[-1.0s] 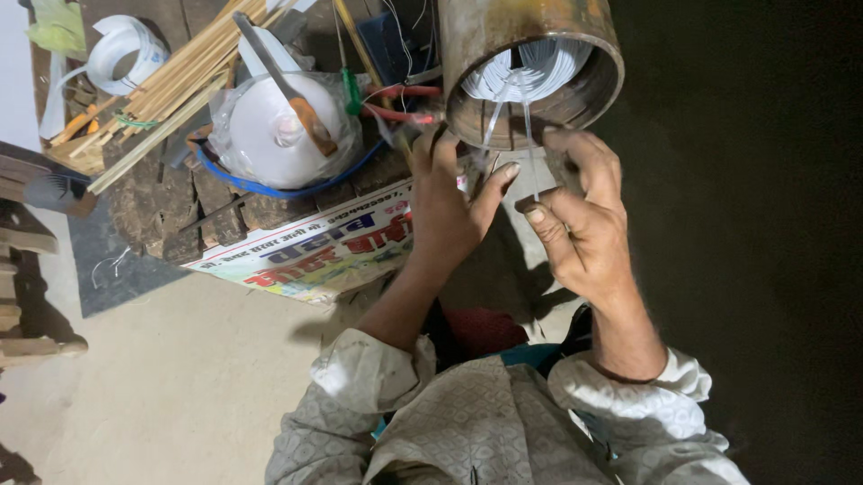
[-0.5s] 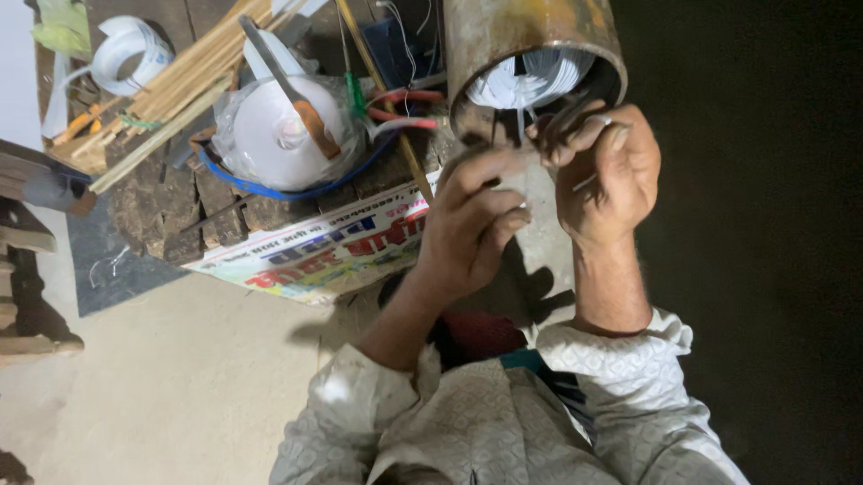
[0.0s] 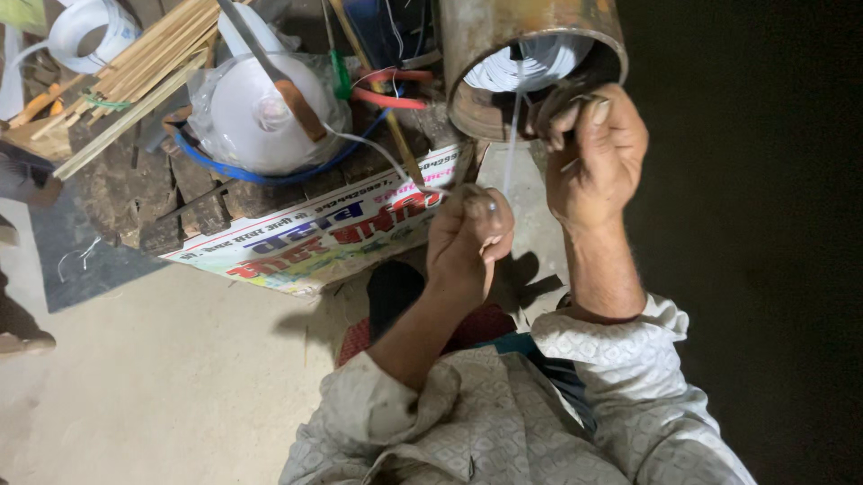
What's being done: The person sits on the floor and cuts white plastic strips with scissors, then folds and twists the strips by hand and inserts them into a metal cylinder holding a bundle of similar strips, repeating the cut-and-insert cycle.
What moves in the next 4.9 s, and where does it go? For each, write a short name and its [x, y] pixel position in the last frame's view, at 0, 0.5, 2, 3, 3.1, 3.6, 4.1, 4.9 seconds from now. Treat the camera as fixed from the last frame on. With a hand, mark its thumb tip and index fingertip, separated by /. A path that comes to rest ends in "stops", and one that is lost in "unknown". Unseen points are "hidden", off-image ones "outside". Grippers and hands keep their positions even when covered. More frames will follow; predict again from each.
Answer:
white plastic tying strip: [510, 159] [516, 119] [527, 136] [543, 157] [550, 148] [558, 137] [539, 144] [534, 147]
left hand: [478, 198]/[489, 220] [498, 142]/[506, 129] [522, 119]/[533, 57] [532, 151]/[550, 121] [536, 165]/[551, 134] [546, 172]/[565, 155] [536, 171]/[542, 162] [512, 215]/[524, 205]
right hand: [604, 105]/[570, 133] [624, 107]/[572, 149] [597, 130]/[565, 154] [616, 143]/[584, 151] [618, 148]/[584, 152] [601, 203]/[571, 195] [602, 195]/[614, 178] [539, 190]/[532, 167]

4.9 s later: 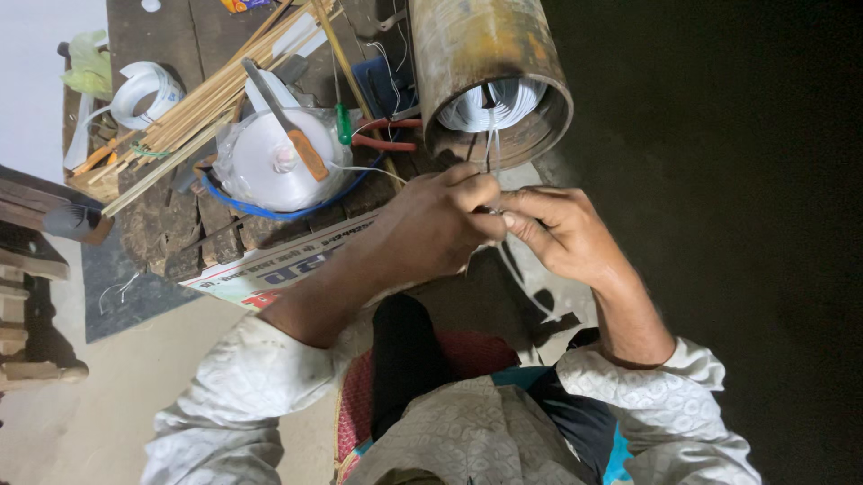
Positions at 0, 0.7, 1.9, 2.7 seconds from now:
white plastic tying strip: [494, 182] [509, 160] [502, 157] [463, 193]
left hand: [477, 243]/[486, 234] [500, 192]/[499, 176] [448, 145]/[458, 154] [440, 207]/[449, 182]
right hand: [500, 220]/[494, 199] [519, 180]/[530, 172] [573, 203]/[564, 219] [510, 204]/[493, 223]

